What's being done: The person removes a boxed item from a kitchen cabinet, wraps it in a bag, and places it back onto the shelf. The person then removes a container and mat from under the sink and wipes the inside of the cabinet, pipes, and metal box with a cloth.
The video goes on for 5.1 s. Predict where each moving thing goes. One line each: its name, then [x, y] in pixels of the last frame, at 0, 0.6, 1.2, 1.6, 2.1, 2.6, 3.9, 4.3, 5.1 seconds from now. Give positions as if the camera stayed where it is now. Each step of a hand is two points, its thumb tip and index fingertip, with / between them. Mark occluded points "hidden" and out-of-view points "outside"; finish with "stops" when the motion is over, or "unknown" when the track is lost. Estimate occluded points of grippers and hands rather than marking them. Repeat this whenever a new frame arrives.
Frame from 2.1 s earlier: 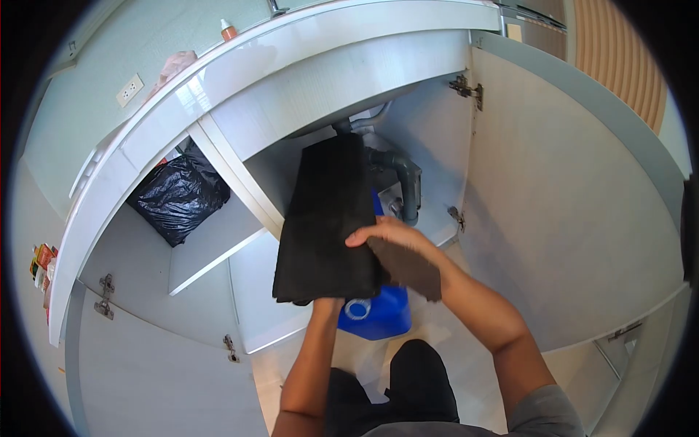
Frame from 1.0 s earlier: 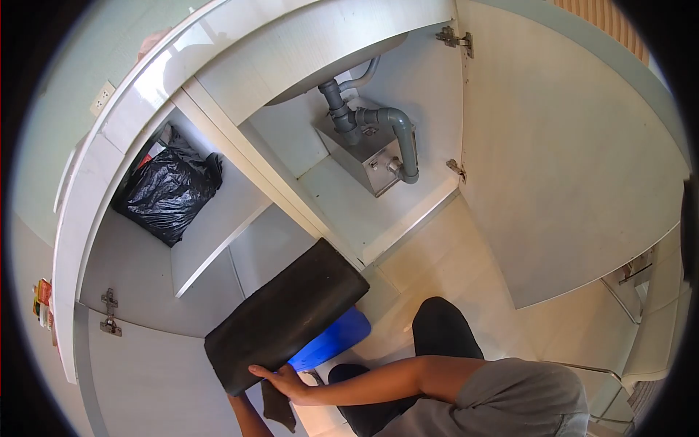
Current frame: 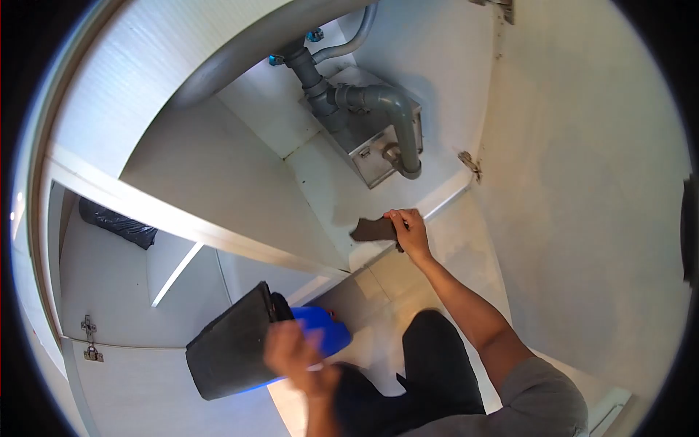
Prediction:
dark brown cleaning cloth: [376, 231] [325, 174] [305, 147] [310, 172] [364, 269] [230, 133] [258, 152] [280, 204] [385, 190]
left hand: [309, 341]/[309, 333] [375, 259]/[359, 238] [368, 255]/[360, 238] [370, 254]/[362, 237] [389, 300]/[390, 295] [337, 266]/[331, 252] [300, 270]/[311, 258] [303, 267]/[318, 260] [389, 252]/[382, 246]
right hand: [389, 221]/[389, 216] [319, 188]/[317, 180] [296, 157]/[297, 153] [310, 189]/[302, 188] [371, 261]/[363, 257] [238, 148]/[235, 153] [255, 152]/[255, 161] [282, 207]/[278, 214] [383, 208]/[378, 199]

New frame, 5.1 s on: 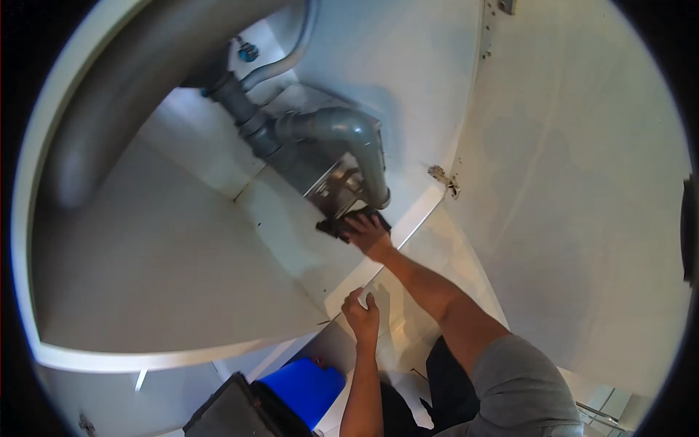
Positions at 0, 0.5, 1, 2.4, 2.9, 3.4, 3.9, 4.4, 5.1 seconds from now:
dark brown cleaning cloth: [352, 223] [414, 215] [396, 202] [253, 169] [248, 184] [251, 210] [254, 206] [251, 194] [244, 197]
left hand: [369, 295]/[360, 289] [367, 281]/[362, 259] [367, 280]/[357, 261] [260, 172]/[240, 172] [258, 188]/[254, 186] [251, 206]/[244, 202] [242, 196]/[234, 198] [256, 186]/[251, 182] [247, 196]/[241, 191]
right hand: [353, 244]/[345, 234] [410, 228]/[405, 220] [392, 226]/[386, 212] [348, 244]/[354, 227] stops

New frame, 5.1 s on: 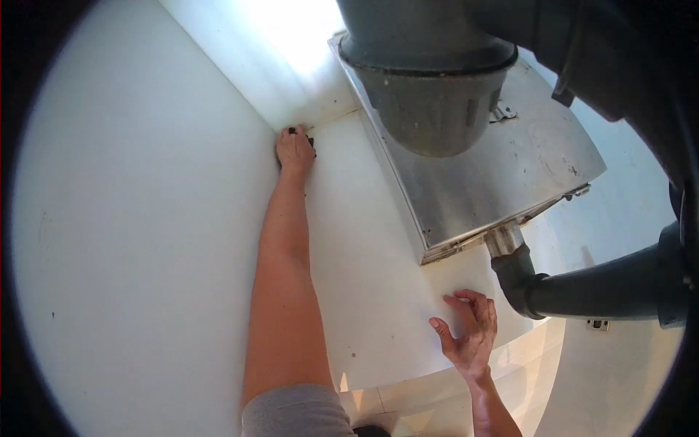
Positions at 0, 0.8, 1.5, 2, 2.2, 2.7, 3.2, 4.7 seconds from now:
dark brown cleaning cloth: [299, 142] [314, 211] [426, 429] [343, 196] [335, 148] [359, 131] [368, 166] hidden
left hand: [304, 142]/[299, 131] [323, 219]/[310, 205] [404, 414]/[399, 401] [338, 185]/[322, 178] [333, 137]/[326, 133] [360, 115]/[356, 91] [368, 158]/[360, 145] [411, 336]/[401, 316]
right hand: [432, 319]/[451, 301] [447, 314]/[459, 310] [458, 318]/[465, 321] [445, 317]/[452, 313] [437, 320]/[448, 308] [427, 325]/[446, 308] [438, 320]/[454, 307] [486, 238]/[504, 223]

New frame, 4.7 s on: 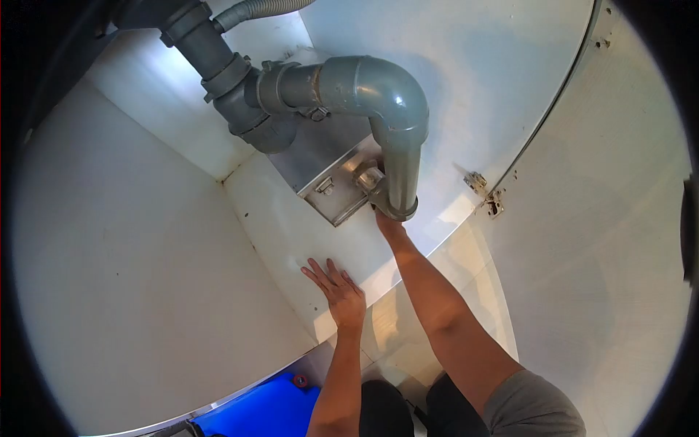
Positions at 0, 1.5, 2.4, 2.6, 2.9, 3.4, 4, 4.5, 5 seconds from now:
dark brown cleaning cloth: hidden [318, 57] [313, 160] [293, 171] [234, 138] [291, 175] [375, 18] [296, 63] [373, 84]
left hand: [344, 274]/[330, 261] [393, 294]/[365, 257] [388, 296]/[365, 262] [390, 296]/[367, 262] [387, 296]/[368, 263] [385, 298]/[377, 267] [393, 295]/[373, 262] stops
right hand: [379, 192]/[388, 176] [313, 73]/[302, 62] [319, 201]/[288, 177] [270, 195]/[260, 176] [214, 154]/[216, 143] [278, 194]/[268, 162] [368, 41]/[355, 29] [281, 75]/[279, 69] [376, 99]/[363, 92]

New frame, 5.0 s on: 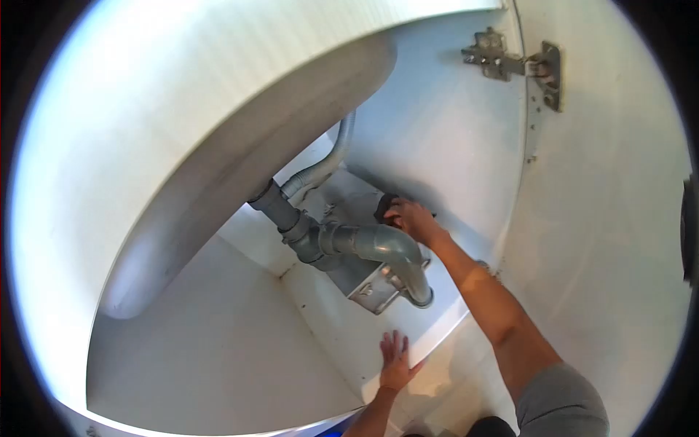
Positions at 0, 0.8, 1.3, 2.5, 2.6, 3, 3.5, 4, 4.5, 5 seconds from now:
dark brown cleaning cloth: [392, 209] [489, 203] [487, 188] [399, 149] [404, 156] [380, 126] [337, 127] [394, 181] [428, 318] [252, 236]
right hand: [396, 220]/[386, 216] [474, 209]/[465, 183] [479, 191]/[478, 158] [390, 172]/[382, 153] [394, 175]/[384, 155] [366, 158]/[364, 145] [346, 154]/[343, 145] [378, 199]/[378, 197] [446, 339]/[443, 321] [434, 274]/[432, 274]

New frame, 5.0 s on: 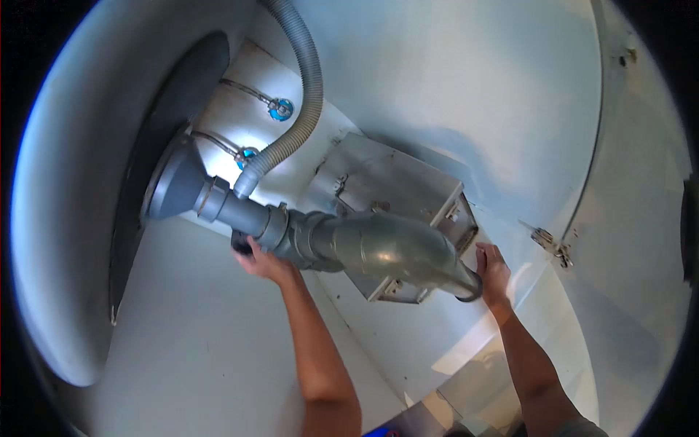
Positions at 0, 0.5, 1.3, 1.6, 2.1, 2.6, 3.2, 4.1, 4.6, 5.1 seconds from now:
dark brown cleaning cloth: [242, 243] [220, 101] [324, 96] [247, 55] [262, 63] [324, 108] [254, 130] [317, 158] [400, 163] [311, 189]
left hand: [252, 230]/[242, 225] [230, 113]/[221, 94] [292, 90]/[295, 84] [247, 56]/[241, 48] [288, 76]/[272, 63] [324, 125]/[326, 110] [267, 130]/[267, 122] [302, 154]/[309, 145] [399, 188]/[413, 174] [319, 190]/[315, 186]
right hand: [482, 250]/[480, 250] [477, 258]/[479, 259] [476, 259]/[477, 260] [474, 262]/[476, 262] stops

